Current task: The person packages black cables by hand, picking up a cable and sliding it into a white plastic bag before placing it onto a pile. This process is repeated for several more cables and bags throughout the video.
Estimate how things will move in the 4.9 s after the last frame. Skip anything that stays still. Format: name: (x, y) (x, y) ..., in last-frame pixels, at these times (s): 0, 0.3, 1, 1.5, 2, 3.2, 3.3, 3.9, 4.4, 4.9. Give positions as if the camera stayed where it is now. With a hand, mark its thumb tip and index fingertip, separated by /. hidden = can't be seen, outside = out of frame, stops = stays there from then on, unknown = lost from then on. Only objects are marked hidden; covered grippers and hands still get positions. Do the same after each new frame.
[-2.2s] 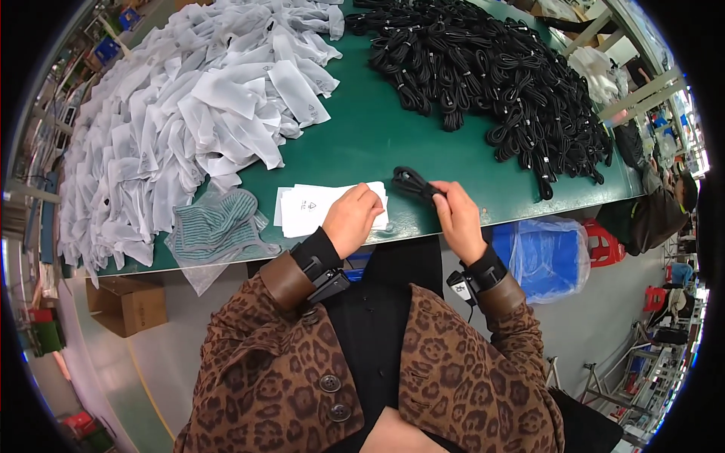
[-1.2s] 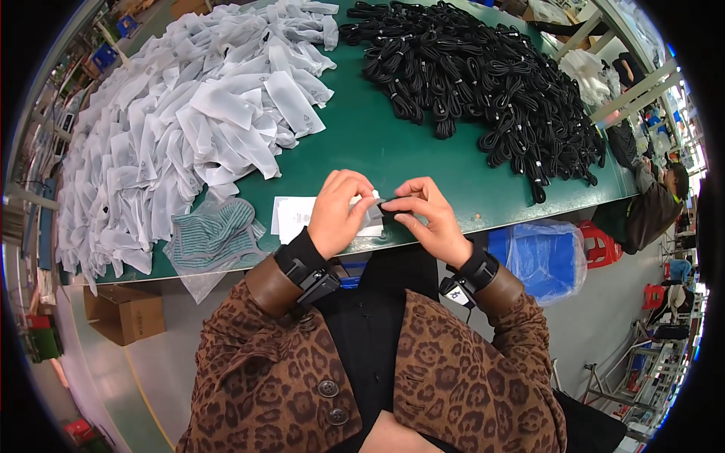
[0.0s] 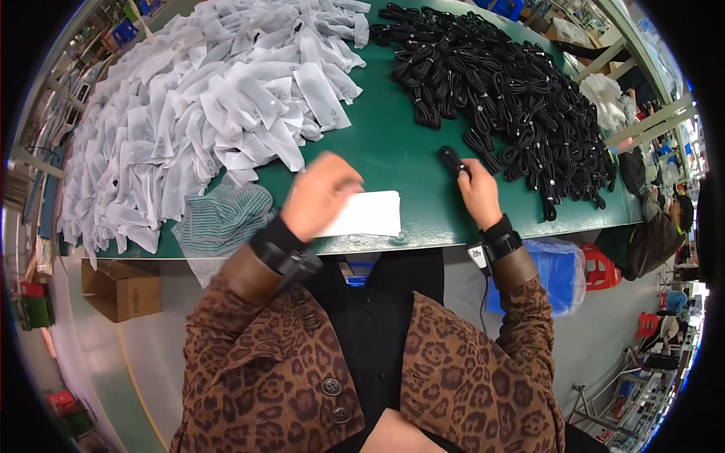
coiled black cable: (454, 164) (427, 195) (410, 220) (413, 218) (390, 183) hidden hidden hidden hidden hidden
white plastic bag: (357, 214) (337, 214) (339, 213) (346, 218) (383, 187) (296, 95) (296, 95) (296, 95) hidden hidden
coiled black cable: hidden hidden hidden hidden hidden (421, 211) (416, 214) (412, 223) (327, 120) hidden
white plastic bag: hidden hidden hidden hidden (371, 218) (338, 214) (338, 214) (358, 206) (326, 114) (293, 119)
left hand: (357, 193)/(355, 177) (387, 217)/(386, 210) (382, 212)/(381, 208) (384, 211)/(386, 202) (368, 154)/(367, 152) (382, 210)/(380, 210) (381, 209)/(380, 208) (390, 217)/(392, 212) (278, 84)/(288, 81) (387, 221)/(384, 212)
right hand: (462, 175)/(464, 162) (441, 208)/(437, 188) (432, 231)/(420, 210) (410, 220)/(410, 208) (418, 193)/(423, 171) (438, 225)/(431, 204) (438, 228)/(429, 208) (422, 221)/(416, 216) (461, 155)/(466, 133) (461, 169)/(470, 147)

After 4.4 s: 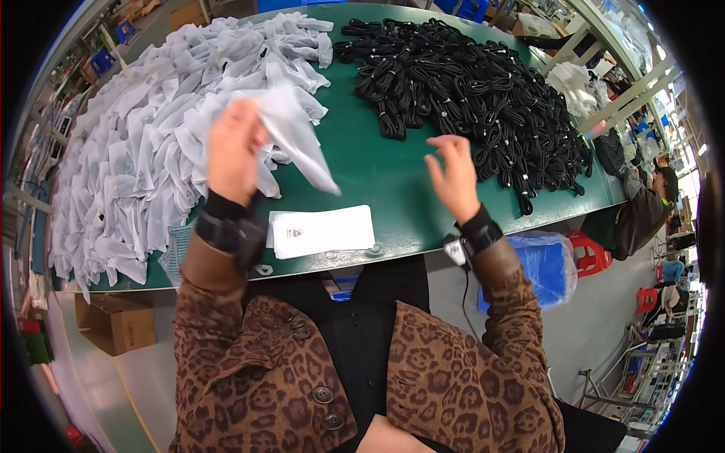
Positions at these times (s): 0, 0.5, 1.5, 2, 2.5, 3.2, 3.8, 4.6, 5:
white plastic bag: (294, 136) (265, 143) (265, 143) (265, 143) (265, 143) hidden hidden hidden hidden
coiled black cable: hidden (436, 158) (390, 230) (385, 229) (361, 213) (237, 111) hidden hidden hidden
white plastic bag: (324, 230) (315, 229) (315, 231) (319, 219) (340, 214) (234, 108) (250, 106) stops
coiled black cable: hidden (437, 138) (420, 182) (420, 182) (420, 182) (422, 177) (404, 208) (389, 231) (381, 243)
white plastic bag: hidden hidden hidden hidden (329, 232) (329, 232) (317, 230) (315, 229) (330, 208)
left hand: (248, 111)/(258, 107) (364, 232)/(360, 224) (354, 220)/(352, 217) (365, 231)/(365, 228) (338, 199)/(335, 197) (216, 108)/(214, 98) (367, 233)/(361, 228) (359, 228)/(357, 226) (367, 230)/(366, 230)
right hand: (430, 161)/(433, 140) (434, 175)/(440, 153) (405, 242)/(408, 226) (392, 239)/(387, 227) (391, 224)/(380, 213) (414, 192)/(420, 174) (409, 218)/(408, 193) (403, 243)/(389, 218) (393, 246)/(384, 223)

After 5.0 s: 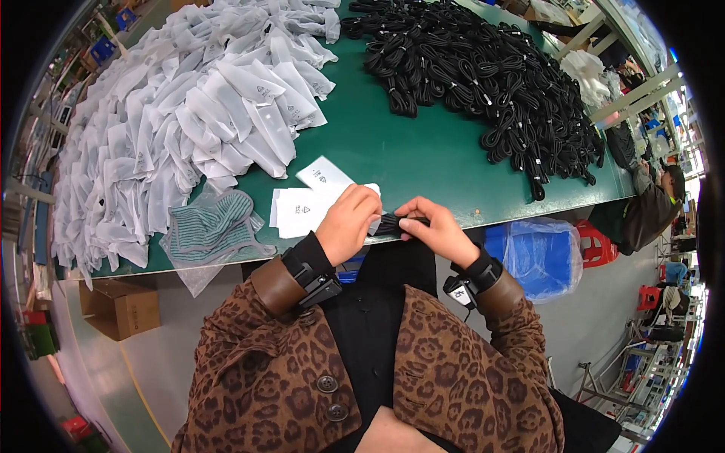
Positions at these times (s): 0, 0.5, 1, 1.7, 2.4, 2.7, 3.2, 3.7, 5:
coiled black cable: (389, 224) (386, 185) (355, 181) hidden hidden hidden hidden hidden hidden
white plastic bag: (335, 188) (363, 205) (356, 173) hidden hidden hidden hidden hidden hidden
coiled black cable: hidden hidden hidden hidden hidden (396, 103) (386, 126) (409, 180) (392, 210)
white plastic bag: hidden hidden (333, 212) (333, 212) (333, 212) (333, 212) (333, 212) (330, 210) (326, 197)
left hand: (373, 211)/(373, 210) (367, 185)/(363, 182) (353, 142)/(352, 147) (293, 160)/(305, 120) (267, 120)/(269, 86) (251, 173)/(243, 138) (231, 226)/(219, 221) (342, 219)/(343, 205) (362, 204)/(360, 201)
right hand: (401, 227)/(392, 204) (395, 198)/(396, 176) (376, 164)/(371, 152) (378, 69)/(385, 41) (392, 108)/(389, 79) (404, 113)/(401, 89) (393, 136)/(391, 117) (414, 192)/(410, 165) (410, 217)/(399, 201)

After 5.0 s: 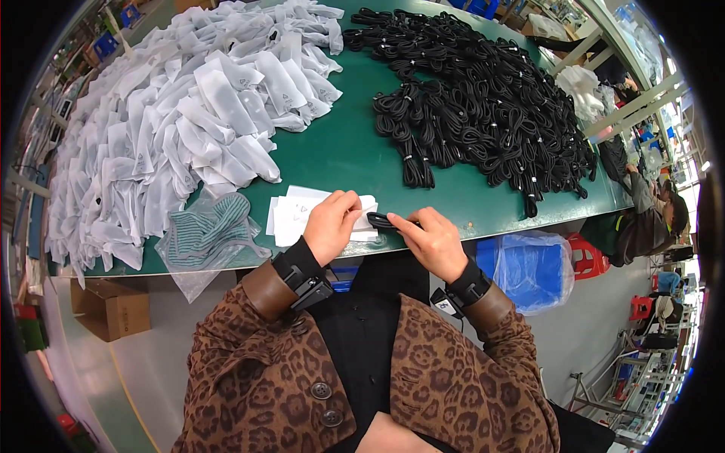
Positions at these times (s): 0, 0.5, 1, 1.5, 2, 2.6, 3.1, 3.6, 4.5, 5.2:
coiled black cable: (387, 222) (383, 203) (349, 203) (368, 219) (153, 94) hidden hidden hidden hidden hidden
white plastic bag: (323, 207) (326, 196) (333, 208) (370, 215) (154, 92) hidden hidden hidden hidden hidden
coiled black cable: (411, 168) (411, 168) (411, 168) (411, 168) (411, 168) (392, 190) (392, 215) (388, 217) (370, 198) (343, 211)
white plastic bag: hidden hidden hidden (316, 218) (316, 218) (317, 220) (314, 220) (310, 219) (342, 212) (348, 216)
left hand: (358, 215)/(356, 213) (358, 205)/(356, 200) (341, 177)/(345, 182) (359, 190)/(377, 177) (173, 110)/(159, 99) (365, 225)/(364, 215) (357, 215)/(355, 211) (349, 217)/(347, 215) (349, 192)/(345, 190) (342, 162)/(357, 167)
right hand: (405, 229)/(395, 213) (391, 213)/(388, 199) (367, 213)/(356, 192) (384, 193)/(380, 182) (424, 149)/(426, 137) (406, 205)/(410, 193) (404, 230)/(406, 214) (402, 232)/(402, 215) (374, 213)/(376, 186) (354, 209)/(352, 197)

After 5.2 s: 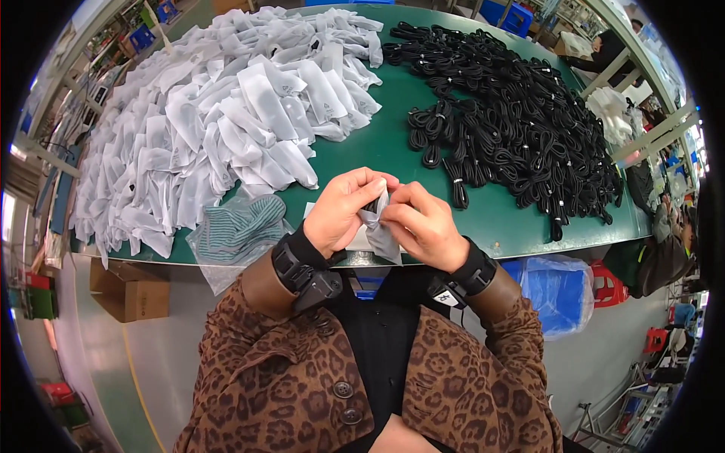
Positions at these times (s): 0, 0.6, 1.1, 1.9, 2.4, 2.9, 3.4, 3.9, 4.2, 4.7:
coiled black cable: (457, 185) (457, 185) (451, 191) (434, 213) (423, 232) (408, 242) (401, 209) (304, 152) hidden hidden
white plastic bag: hidden hidden (362, 232) (345, 231) (342, 223) (357, 232) (383, 214) (301, 147) (182, 126) hidden
coiled black cable: hidden hidden hidden hidden hidden hidden hidden hidden (441, 153) (436, 177)
white plastic bag: hidden hidden hidden hidden hidden hidden hidden (363, 237) (363, 237) (346, 230)
left hand: (379, 177)/(392, 183) (363, 181)/(376, 191) (326, 171)/(329, 156) (394, 231)/(388, 230) (387, 225)/(385, 220) (387, 228)/(387, 223) (385, 199)/(382, 200) (268, 119)/(274, 114) (232, 114)/(213, 98) (389, 242)/(390, 225)
right hand: (387, 223)/(386, 211) (400, 211)/(401, 202) (447, 214)/(451, 196) (439, 223)/(437, 205) (432, 242)/(428, 220) (412, 244)/(414, 231) (410, 225)/(416, 198) (426, 183)/(427, 157) (427, 179)/(434, 159) (444, 200)/(445, 180)

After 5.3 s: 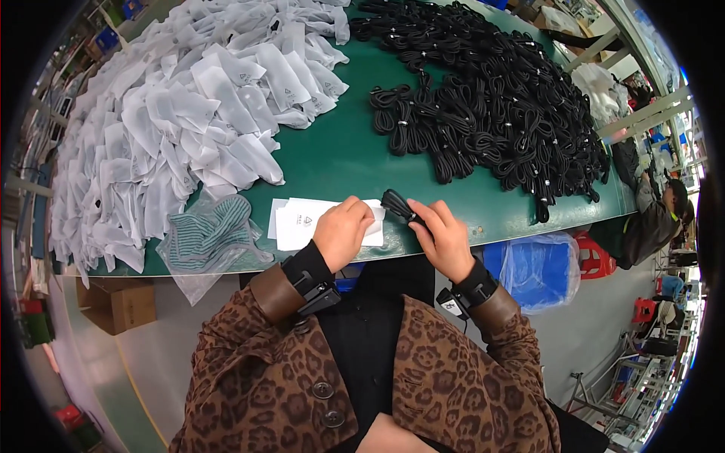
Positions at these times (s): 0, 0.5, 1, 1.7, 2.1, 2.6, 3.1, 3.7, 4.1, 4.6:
coiled black cable: (403, 210) (389, 222) (376, 213) (205, 97) hidden hidden hidden hidden hidden hidden
white plastic bag: (317, 223) (324, 195) (344, 218) (207, 100) (188, 117) (188, 117) hidden hidden hidden hidden
coiled black cable: hidden hidden hidden (393, 120) (394, 138) (397, 186) (401, 199) (401, 239) (387, 215) (352, 186)
white plastic bag: hidden hidden hidden (327, 224) (327, 224) (318, 224) (318, 224) (333, 207) (360, 215) (350, 190)
left hand: (371, 222)/(366, 218) (364, 216)/(363, 212) (356, 210)/(355, 203) (180, 98)/(182, 83) (356, 223)/(355, 210) (366, 232)/(360, 227) (360, 222)/(355, 222) (358, 221)/(356, 217) (363, 214)/(362, 206) (341, 175)/(338, 171)
right hand: (414, 225)/(413, 202) (411, 238)/(399, 221) (390, 227)/(379, 212) (392, 151)/(395, 129) (391, 168)/(399, 151) (409, 205)/(407, 183) (412, 216)/(409, 194) (408, 243)/(399, 223) (400, 230)/(393, 208) (370, 189)/(366, 167)

